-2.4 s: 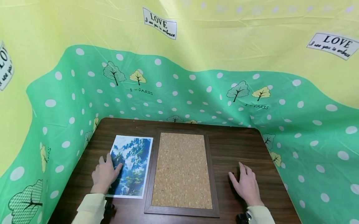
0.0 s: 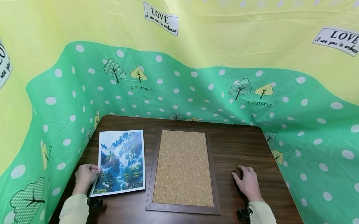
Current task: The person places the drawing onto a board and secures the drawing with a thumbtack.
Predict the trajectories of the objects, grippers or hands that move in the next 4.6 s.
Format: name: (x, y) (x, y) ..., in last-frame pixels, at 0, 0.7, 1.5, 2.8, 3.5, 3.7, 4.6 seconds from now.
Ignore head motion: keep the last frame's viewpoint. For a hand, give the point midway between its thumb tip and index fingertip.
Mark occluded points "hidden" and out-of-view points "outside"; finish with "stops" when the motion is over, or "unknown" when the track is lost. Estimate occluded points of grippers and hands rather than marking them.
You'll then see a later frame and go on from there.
landscape drawing with white border: (119, 162) (131, 161) (155, 162) (173, 164) (182, 164) stops
left hand: (103, 171) (115, 169) (138, 170) (157, 167) (166, 167) stops

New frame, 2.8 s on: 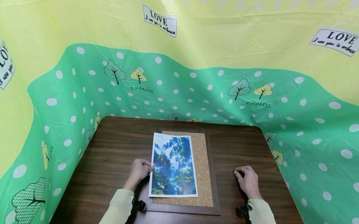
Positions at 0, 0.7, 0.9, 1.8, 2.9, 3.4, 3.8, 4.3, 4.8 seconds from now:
landscape drawing with white border: (173, 164) (181, 164) stops
small black thumbtack: (234, 170) (235, 170) (235, 170) (234, 170) (203, 148) (193, 142) (191, 140) (189, 139) (185, 138)
left hand: (157, 168) (166, 167) stops
right hand: (242, 171) (242, 172) (242, 172) (241, 172) (211, 149) (199, 143) (196, 141) (194, 140) (191, 139)

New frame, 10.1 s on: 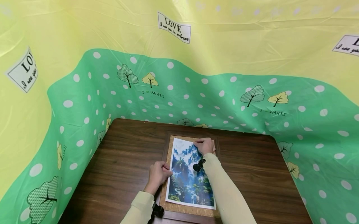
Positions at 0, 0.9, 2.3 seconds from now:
right hand: (200, 143) (200, 143) (216, 147)

